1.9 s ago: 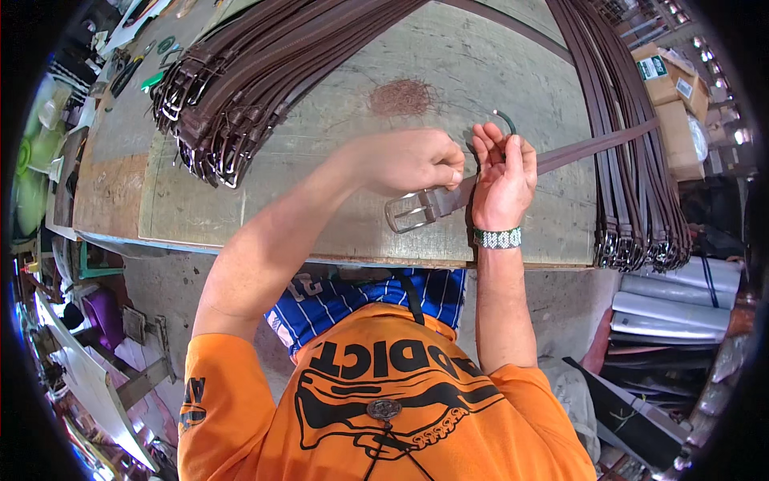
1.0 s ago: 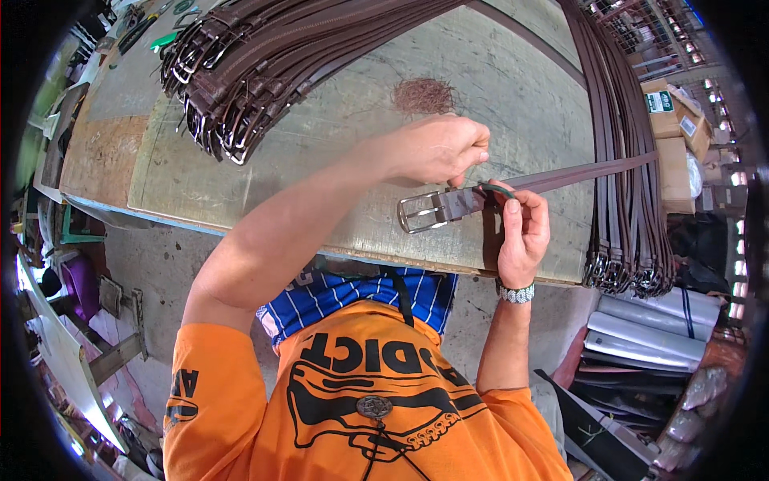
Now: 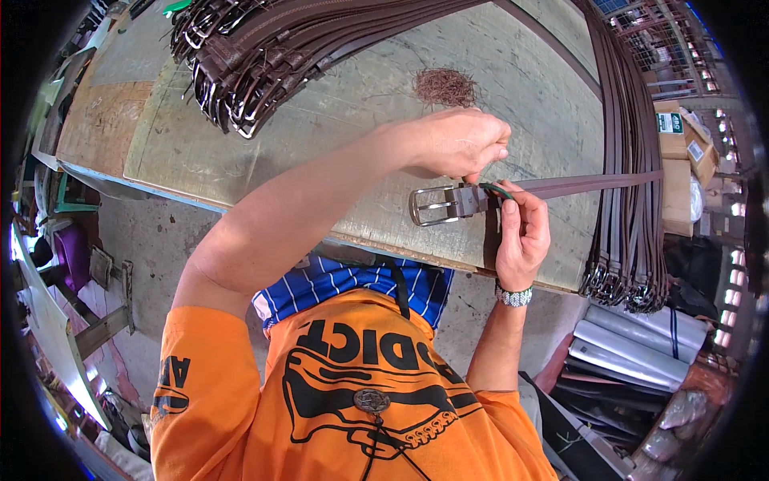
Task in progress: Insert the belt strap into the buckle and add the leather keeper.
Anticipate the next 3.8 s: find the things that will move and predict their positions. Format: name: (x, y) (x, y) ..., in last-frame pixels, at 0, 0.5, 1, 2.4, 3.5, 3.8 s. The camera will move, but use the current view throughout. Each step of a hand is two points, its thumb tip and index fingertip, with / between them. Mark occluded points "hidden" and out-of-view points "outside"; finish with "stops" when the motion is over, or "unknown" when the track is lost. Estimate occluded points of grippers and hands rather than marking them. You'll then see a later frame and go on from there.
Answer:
brown leather belt with metal buckle: (550, 188) (555, 189) (555, 189) (555, 189) (573, 194) (566, 181)
small green thread snips: (497, 190) (501, 190) (520, 190) (564, 293) (585, 267) (554, 244)
left hand: (505, 154)/(486, 156) (508, 142)/(493, 148) (461, 69)/(451, 65) (487, 119)/(487, 95) (450, 218)/(454, 179) (463, 176)/(444, 178)
right hand: (509, 203)/(509, 194) (511, 202)/(512, 192) (527, 203)/(526, 196) (577, 289)/(577, 288) (595, 268)/(592, 259) (564, 240)/(560, 234)

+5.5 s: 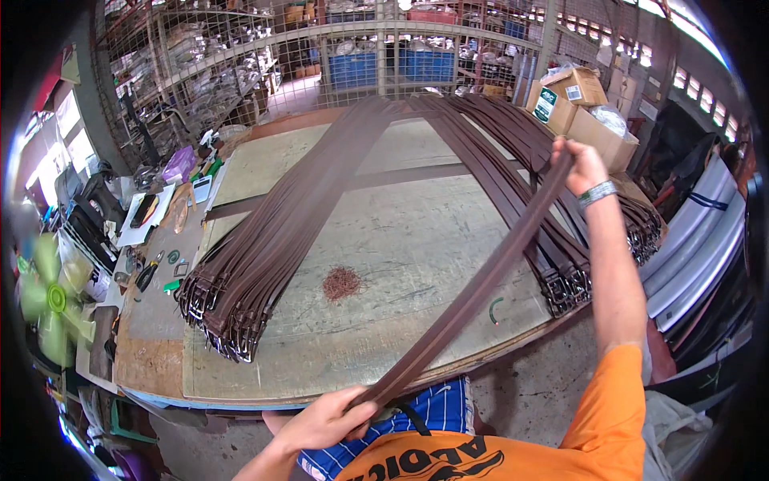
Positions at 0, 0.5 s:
brown leather belt with metal buckle: (490, 277) (541, 270)
left hand: (376, 409)/(375, 415) (393, 448)/(392, 434)

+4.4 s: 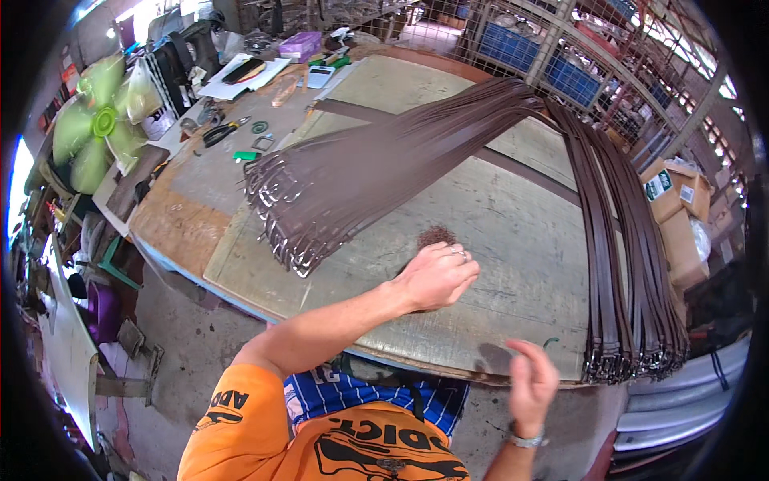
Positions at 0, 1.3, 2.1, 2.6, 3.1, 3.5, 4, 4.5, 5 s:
small green thread snips: (549, 342) (549, 342) (549, 342) (549, 342) (549, 342) (549, 342) (549, 342) (562, 348) (574, 359)
brown leather belt with metal buckle: hidden (401, 141) (426, 242) (557, 345) (604, 300) (548, 252) (532, 265) (537, 267) (520, 278)
left hand: (472, 276)/(469, 271) (257, 103)/(263, 122) (233, 397)/(225, 368) (292, 402)/(292, 378) (378, 399)/(384, 373) (477, 319)/(474, 291) (470, 326)/(463, 303) (466, 336)/(460, 309) (458, 334)/(454, 308)
right hand: (517, 357)/(514, 346) (385, 235)/(354, 248) (575, 98)/(567, 91) unknown

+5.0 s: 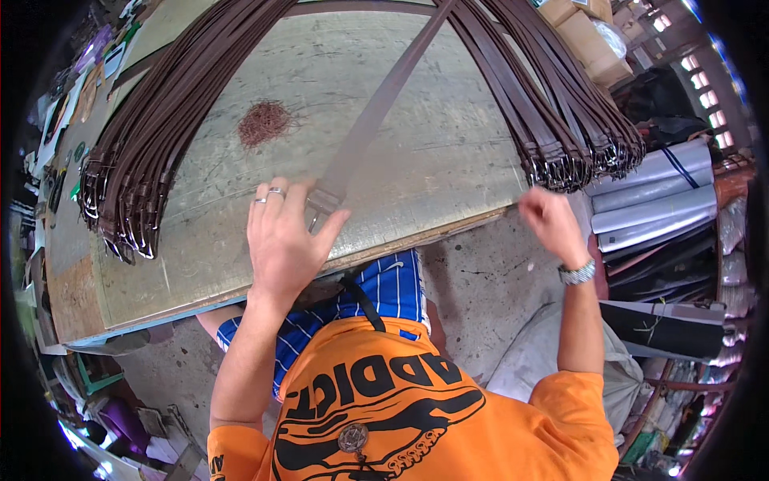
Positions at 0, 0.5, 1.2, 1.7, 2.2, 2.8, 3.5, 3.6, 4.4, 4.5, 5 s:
small green thread snips: (513, 179) (539, 189) (436, 149) (437, 151) (407, 189) (392, 197) (391, 195) (391, 195) (399, 187) (410, 175) (452, 140)
brown leather belt with metal buckle: (380, 106) (388, 98) (409, 106) (407, 107) (407, 107) (407, 109) (409, 101) (409, 101) (409, 96) (408, 104) (408, 104)
left hand: (339, 212)/(314, 186) (346, 220)/(317, 195) (365, 195)/(374, 174) (371, 202)/(370, 197) (373, 184)/(374, 182) (378, 182)/(376, 179) (382, 178)/(378, 177) (381, 178)/(377, 176) (379, 163)/(375, 165) (358, 127)/(358, 129) (263, 100)/(253, 93)
right hand: (525, 217)/(524, 212) (549, 186)/(543, 177) (447, 160)/(432, 147) (449, 157)/(436, 150) (421, 194)/(414, 184) (404, 199)/(398, 189) (405, 198)/(398, 187) (404, 198)/(397, 187) (411, 191)/(404, 181) (424, 181)/(417, 169) (456, 152)/(450, 141)

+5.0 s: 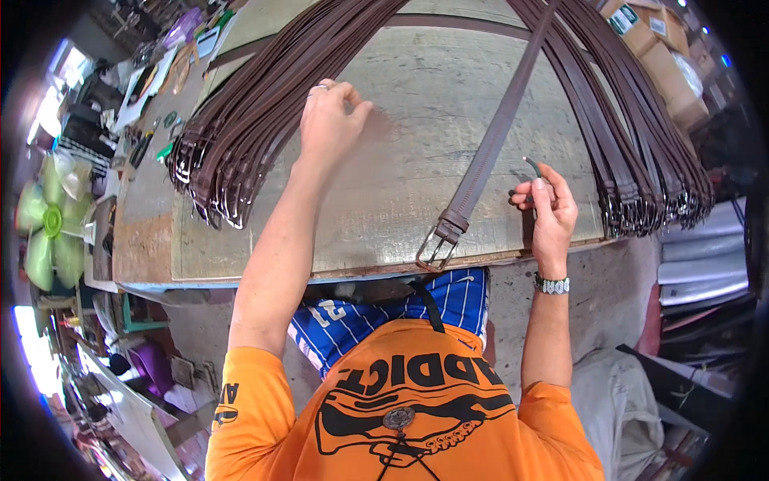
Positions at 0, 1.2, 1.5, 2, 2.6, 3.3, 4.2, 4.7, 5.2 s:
small green thread snips: (535, 167) (463, 190) (455, 194) (451, 195) (453, 194) (454, 193) (487, 173) (542, 170) (542, 170)
brown leather belt with metal buckle: (497, 130) (479, 112) (480, 114) (480, 114) (479, 117) (482, 113) (488, 105) (487, 108) (490, 114)
left hand: (362, 105)/(354, 97) (433, 212)/(425, 187) (433, 213)/(426, 194) (436, 212)/(429, 194) (435, 212)/(428, 195) (435, 210)/(426, 193) (443, 207)/(436, 188) (452, 200)/(449, 194) (447, 195)/(447, 190)
right hand: (537, 179)/(533, 168) (471, 198)/(474, 198) (464, 202)/(468, 201) (461, 201)/(464, 200) unknown

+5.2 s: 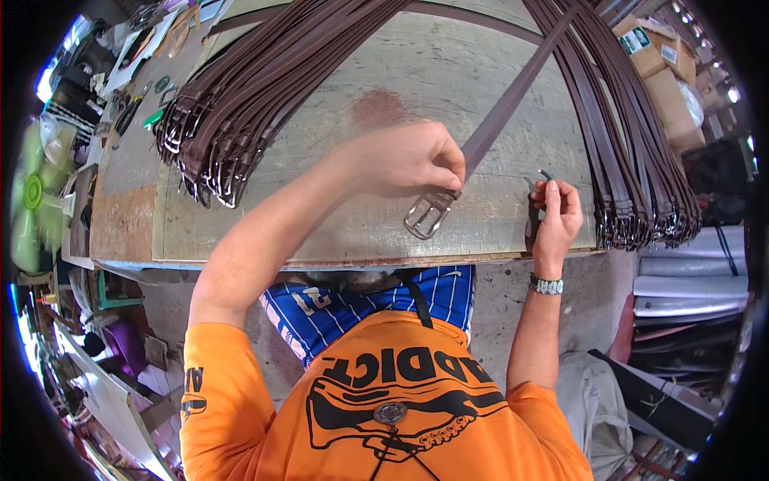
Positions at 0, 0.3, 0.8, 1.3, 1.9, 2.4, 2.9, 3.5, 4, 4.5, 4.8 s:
small green thread snips: (546, 176) (548, 175) (482, 207) (478, 208) (474, 208) (476, 207) (458, 194) (462, 191) (459, 194) (566, 175) (554, 170)
left hand: (454, 190)/(453, 185) (464, 191)/(455, 189) (468, 188)/(460, 189) (470, 187)/(461, 188) (469, 187)/(461, 188) (469, 184)/(461, 187) (463, 174)/(456, 177) (468, 177)/(461, 177) (467, 171)/(460, 175) (384, 88)/(378, 85) (382, 86)/(374, 74)
right hand: (552, 182)/(547, 182) (552, 183)/(548, 182) (487, 215)/(488, 209) unknown

